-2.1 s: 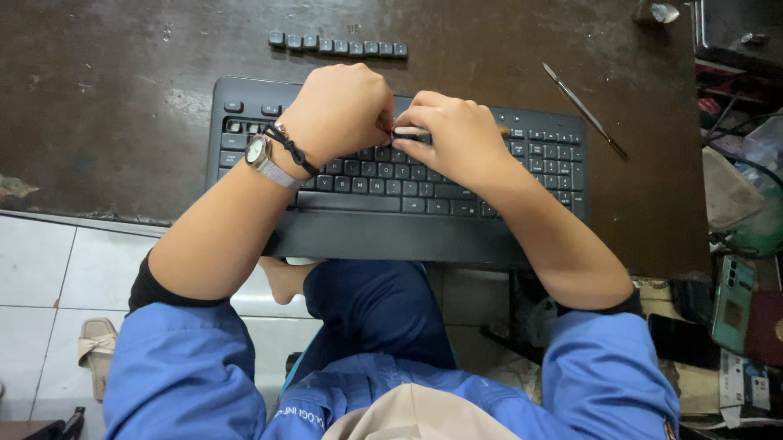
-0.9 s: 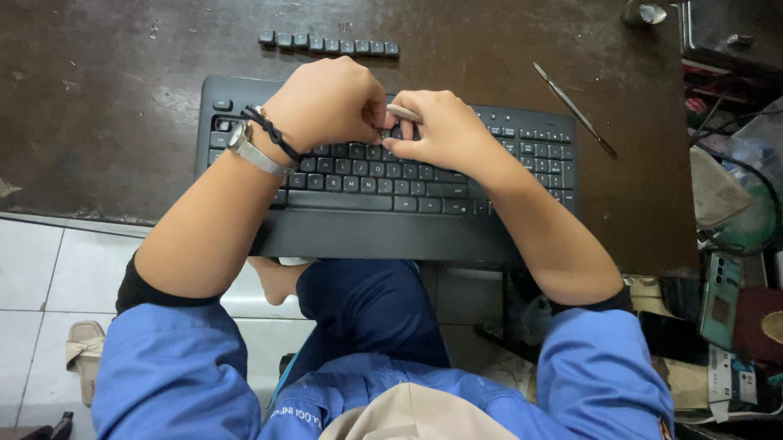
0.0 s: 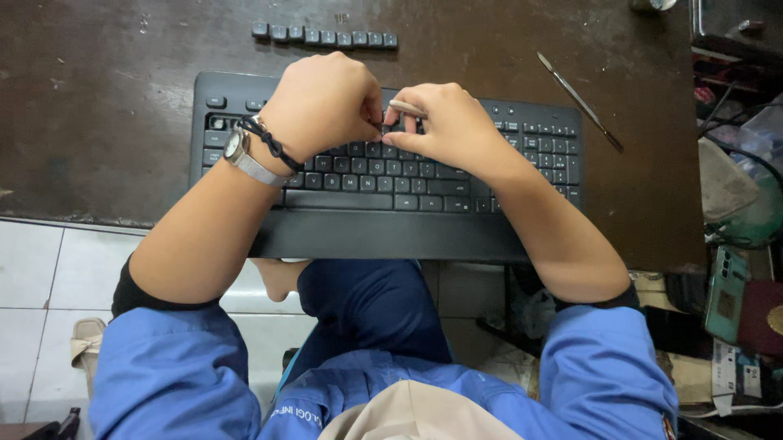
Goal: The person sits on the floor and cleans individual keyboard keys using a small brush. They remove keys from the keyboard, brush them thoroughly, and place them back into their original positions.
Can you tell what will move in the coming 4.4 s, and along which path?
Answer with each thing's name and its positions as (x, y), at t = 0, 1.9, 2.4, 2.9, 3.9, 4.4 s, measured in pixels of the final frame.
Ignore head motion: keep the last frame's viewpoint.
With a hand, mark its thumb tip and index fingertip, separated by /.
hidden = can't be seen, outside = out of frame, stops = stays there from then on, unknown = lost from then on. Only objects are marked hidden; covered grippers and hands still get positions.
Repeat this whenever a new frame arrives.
small wooden-handled paintbrush: (418, 112) (445, 79) (412, 32) (483, 43) (478, 69) (515, 54)
black keycap: (384, 130) hidden hidden (428, 17) (427, 33) (424, 25)
left hand: (369, 132)/(371, 123) (383, 22)/(385, 18) (382, 10)/(388, 7) (416, 28)/(427, 12) (426, 50)/(438, 33) (424, 46)/(434, 12)
right hand: (388, 141)/(391, 128) (419, 76)/(415, 73) (390, 52)/(394, 27) (424, 38)/(429, 2) (428, 46)/(431, 12) (599, 28)/outside

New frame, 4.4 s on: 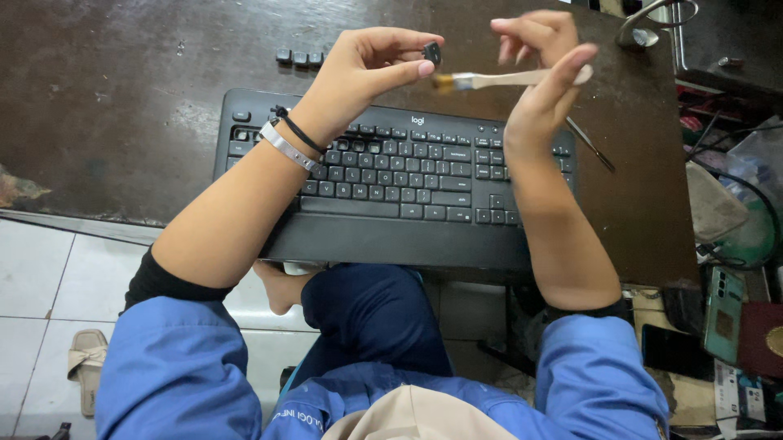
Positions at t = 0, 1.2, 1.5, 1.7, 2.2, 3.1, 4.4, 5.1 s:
black keycap: (432, 54) (433, 69) (430, 59) (435, 70) (434, 69) (438, 82) (436, 75) (436, 75)
left hand: (432, 71)/(441, 43) (430, 84)/(441, 61) (433, 83)/(439, 54) (424, 87)/(443, 63) (436, 87)/(443, 60) (437, 97)/(444, 73) (429, 92)/(445, 69) (435, 90)/(447, 64)
right hand: (582, 56)/(494, 29) (563, 43)/(485, 83) (567, 49)/(496, 74) (554, 49)/(483, 82) (580, 35)/(503, 74) (575, 35)/(500, 74) (555, 38)/(485, 83) (566, 32)/(498, 70)

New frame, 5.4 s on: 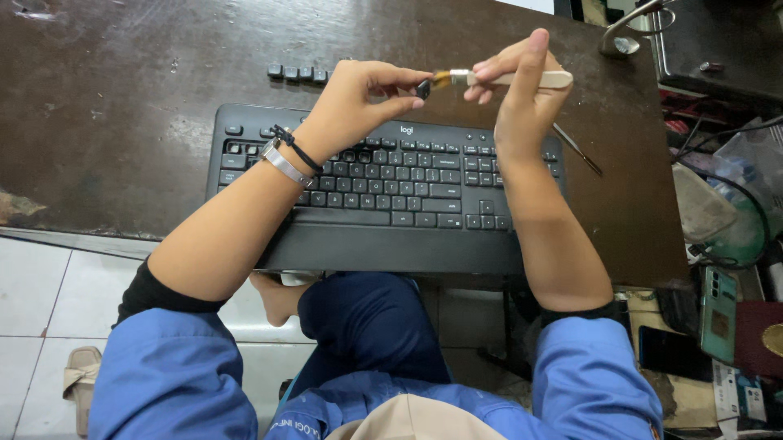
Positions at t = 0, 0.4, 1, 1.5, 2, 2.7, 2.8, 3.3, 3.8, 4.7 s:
small wooden-handled paintbrush: (502, 78) (497, 84) (494, 85) (485, 94) (498, 78) (498, 78) (493, 86) (497, 80) (501, 71) (494, 84)
right hand: (540, 40)/(483, 84) (535, 45)/(477, 86) (536, 46)/(478, 84) (521, 49)/(464, 97) (536, 39)/(478, 81) (539, 33)/(480, 82) (536, 36)/(476, 88) (541, 33)/(481, 83) (546, 29)/(485, 76) (537, 36)/(478, 88)

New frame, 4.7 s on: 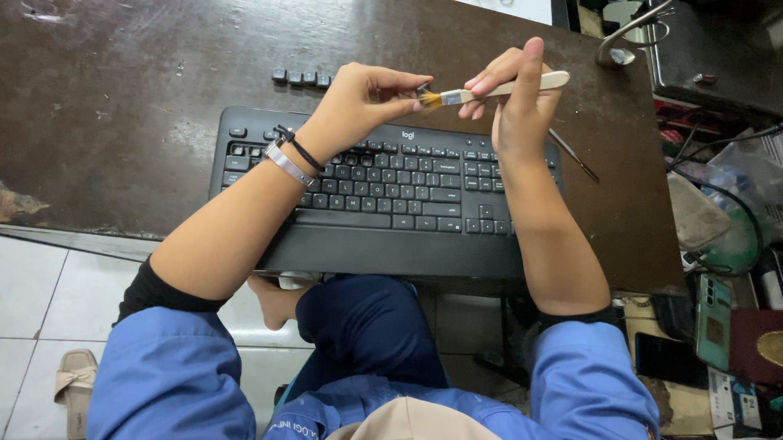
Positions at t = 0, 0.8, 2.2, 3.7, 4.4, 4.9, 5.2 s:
small wooden-handled paintbrush: (494, 90) (488, 96) (496, 88) (475, 101) (525, 80) (526, 59) (509, 92)
left hand: (420, 106)/(431, 82) (414, 108)/(435, 89) (418, 110)/(430, 90) (426, 105)/(432, 115) (422, 91)/(435, 71) stops
right hand: (536, 45)/(479, 94) (519, 44)/(470, 100) (530, 46)/(477, 92) (425, 90)/(425, 59) (592, 56)/(534, 38) (594, 67)/(521, 64) (572, 72)/(500, 98)

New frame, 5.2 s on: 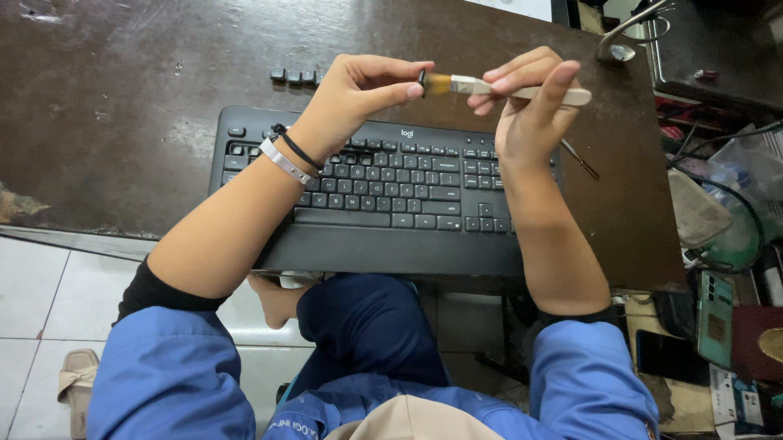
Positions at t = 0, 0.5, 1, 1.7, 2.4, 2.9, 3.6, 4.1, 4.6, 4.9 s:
small wooden-handled paintbrush: (508, 89) (508, 85) (509, 83) (501, 96) (514, 83) (508, 86) (510, 83) (518, 73) (506, 87) (518, 87)
black keycap: (423, 81) (430, 106) (428, 87) (423, 89) (426, 82) (428, 90) (429, 88) (427, 83) (427, 86) (424, 77)
left hand: (420, 91)/(429, 73) (426, 115)/(432, 94) (424, 99)/(436, 78) (424, 97)/(429, 83) (421, 88)/(435, 70) (424, 97)/(437, 79) (424, 95)/(437, 77) (422, 92)/(435, 69) (421, 94)/(433, 70) (419, 88)/(429, 67)
right hand: (570, 69)/(499, 96) (566, 53)/(500, 91) (562, 49)/(498, 86) (545, 58)/(491, 95) (567, 45)/(505, 85) (560, 44)/(500, 85) (558, 32)/(503, 86) (575, 41)/(510, 74) (516, 47)/(469, 84) (529, 56)/(477, 79)

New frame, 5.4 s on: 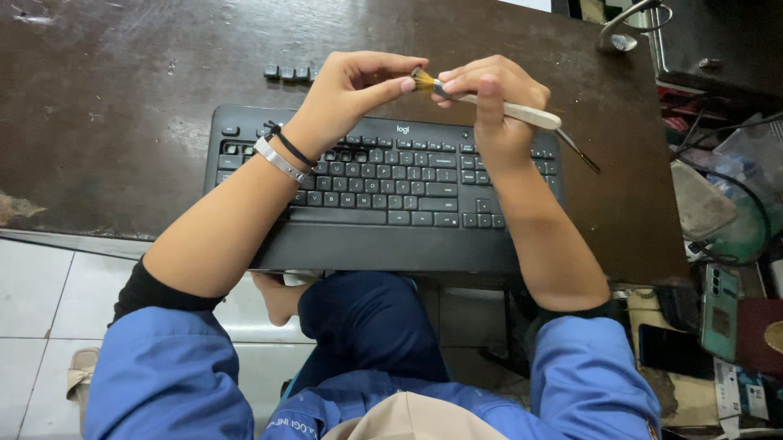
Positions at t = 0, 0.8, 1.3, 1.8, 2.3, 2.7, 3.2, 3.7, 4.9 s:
small wooden-handled paintbrush: (487, 103) (488, 101) (507, 91) (490, 119) (499, 105) (504, 93) (496, 106) (492, 110) (506, 87)
right hand: (492, 79)/(449, 91) (496, 75)/(453, 89) (521, 69)/(470, 77) (506, 103)/(455, 101) (509, 90)/(458, 94) (510, 73)/(463, 83) (506, 82)/(457, 90) (504, 87)/(456, 95) (519, 63)/(467, 76)

